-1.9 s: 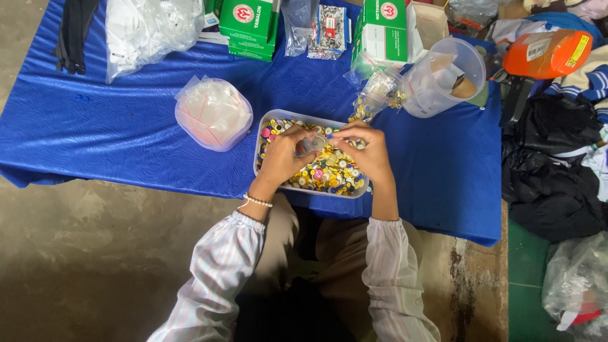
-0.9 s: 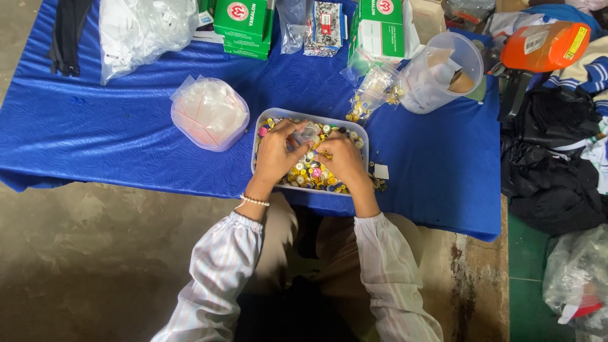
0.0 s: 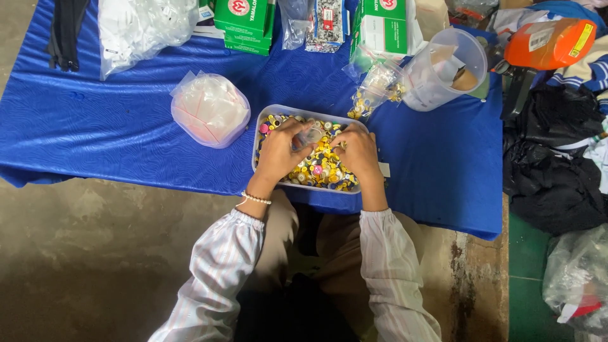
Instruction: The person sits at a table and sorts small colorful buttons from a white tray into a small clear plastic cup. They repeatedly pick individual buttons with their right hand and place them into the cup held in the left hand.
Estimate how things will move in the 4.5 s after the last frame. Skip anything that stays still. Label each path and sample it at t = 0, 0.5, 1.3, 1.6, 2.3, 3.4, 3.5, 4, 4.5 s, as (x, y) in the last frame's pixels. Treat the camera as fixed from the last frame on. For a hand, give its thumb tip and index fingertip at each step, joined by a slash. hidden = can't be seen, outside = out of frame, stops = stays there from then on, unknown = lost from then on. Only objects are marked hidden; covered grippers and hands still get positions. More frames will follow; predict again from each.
right hand: (336, 148)/(332, 146) (334, 142)/(335, 138) (335, 136)/(333, 129) (330, 159)/(321, 154) (338, 154)/(329, 152) (337, 155)/(333, 151) (339, 152)/(337, 147) (337, 153)/(335, 149) (331, 152)/(330, 147)

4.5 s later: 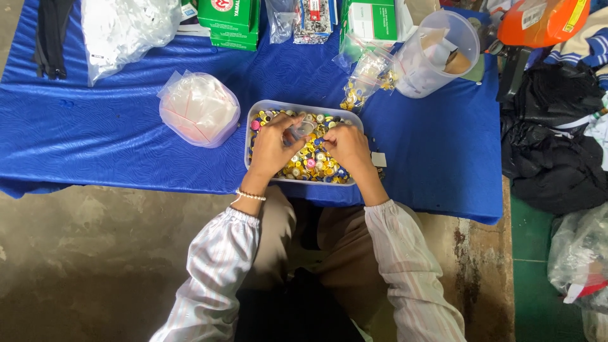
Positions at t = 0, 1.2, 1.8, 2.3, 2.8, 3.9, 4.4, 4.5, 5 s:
left hand: (305, 139)/(303, 115) (306, 142)/(305, 118) (307, 141)/(305, 118) (307, 141)/(304, 118) (314, 147)/(314, 128) (309, 143)/(310, 120) stops
right hand: (325, 145)/(323, 140) (324, 146)/(318, 139) (323, 152)/(318, 150) (322, 152)/(318, 147) (315, 136)/(313, 127) (330, 148)/(324, 148) (332, 145)/(328, 141) (338, 140)/(332, 136) (334, 140)/(327, 138)

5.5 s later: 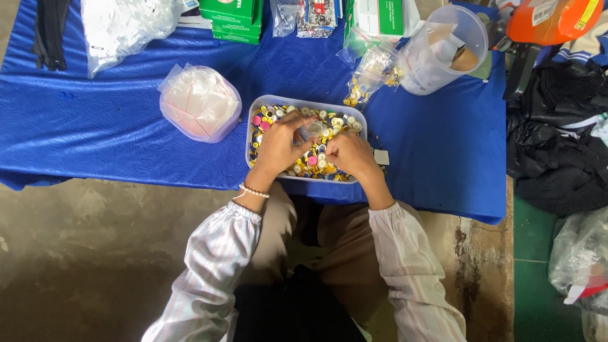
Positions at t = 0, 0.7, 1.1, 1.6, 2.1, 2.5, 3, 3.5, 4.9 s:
right hand: (328, 158)/(329, 157) (322, 150)/(320, 144) (328, 149)/(323, 144) (338, 142)/(331, 142) (326, 155)/(324, 151) (325, 153)/(322, 154) (332, 141)/(328, 135) (328, 146)/(324, 141) (343, 150)/(339, 151)

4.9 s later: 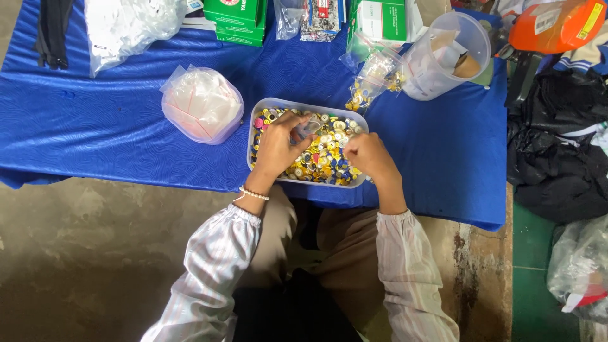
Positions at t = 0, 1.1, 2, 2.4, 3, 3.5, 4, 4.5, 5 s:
small clear zip bag with blue buttons: (306, 128) (306, 127) (315, 139) stops
left hand: (311, 138)/(309, 115) (311, 137)/(309, 116) (320, 151)/(322, 128) (317, 149)/(322, 125) (317, 149)/(320, 126) stops
right hand: (344, 154)/(340, 155) (330, 174)/(332, 171) (340, 143)/(335, 136) (334, 169)/(336, 170) (333, 172)/(334, 167) (344, 148)/(338, 140) (337, 158)/(336, 156) (341, 153)/(335, 150) (341, 152)/(331, 150)

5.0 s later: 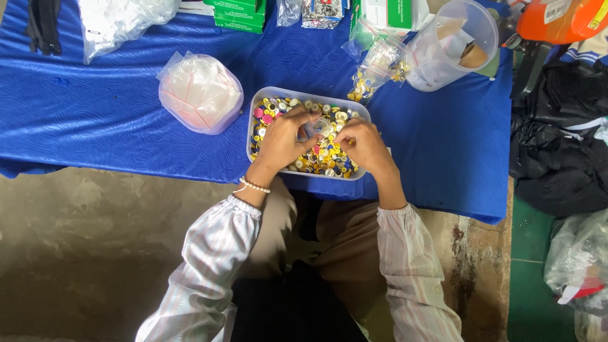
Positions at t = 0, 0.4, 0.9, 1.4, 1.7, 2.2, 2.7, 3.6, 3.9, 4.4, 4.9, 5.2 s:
small clear zip bag with blue buttons: (314, 128) (315, 128) (316, 130) (315, 126) (309, 118) (307, 121) (307, 123) (313, 129) (317, 133) (324, 116) (364, 121) (365, 116)
left hand: (318, 140)/(321, 119) (318, 140)/(321, 118) (318, 140)/(322, 117) (319, 137)/(320, 116) (314, 128)/(310, 104) (315, 130)/(311, 106) (315, 132)/(312, 109) (318, 139)/(320, 116) (323, 140)/(325, 121) (319, 113)/(310, 80) (345, 112)/(350, 109) (357, 117)/(351, 110)
right hand: (343, 143)/(333, 142) (335, 147)/(331, 147) (351, 139)/(345, 130) (341, 122)/(339, 114) (330, 145)/(328, 144) (341, 134)/(339, 128) (342, 123)/(336, 118) (338, 129)/(341, 120) (324, 129)/(323, 118) (329, 119)/(334, 113) (362, 104)/(363, 101) (343, 118)/(349, 104)

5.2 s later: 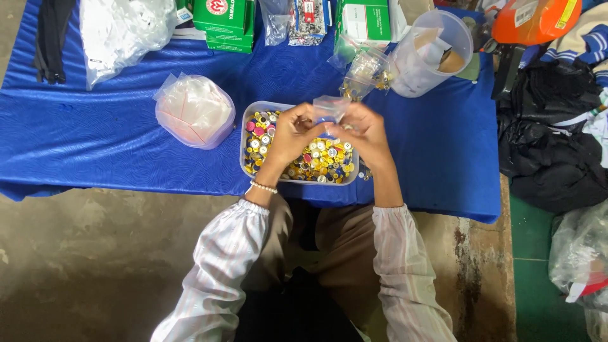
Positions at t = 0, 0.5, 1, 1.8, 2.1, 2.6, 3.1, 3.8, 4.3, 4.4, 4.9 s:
small clear zip bag with blue buttons: (329, 117) (311, 116) (318, 120) (339, 39) (346, 51) stops
small empty clear zip bag: hidden hidden hidden hidden hidden hidden (198, 100) (331, 126) (301, 132) (301, 129) (296, 133)
left hand: (338, 124)/(332, 117) (297, 104)/(295, 100) (296, 107)/(300, 105) (330, 47)/(329, 43) (328, 69)/(323, 64) (296, 61)/(292, 52) (181, 108)/(180, 109) (327, 128)/(325, 117) (304, 114)/(296, 129) (300, 116)/(302, 125) (295, 118)/(286, 127)
right hand: (325, 125)/(330, 112) (304, 139)/(313, 137) (309, 136)/(313, 128) (365, 102)/(365, 97) (366, 103)/(366, 98) (373, 108)/(373, 103) (367, 109)/(369, 105) (337, 114)/(350, 95) (296, 134)/(304, 110) (308, 127)/(312, 106) (304, 134)/(308, 122)

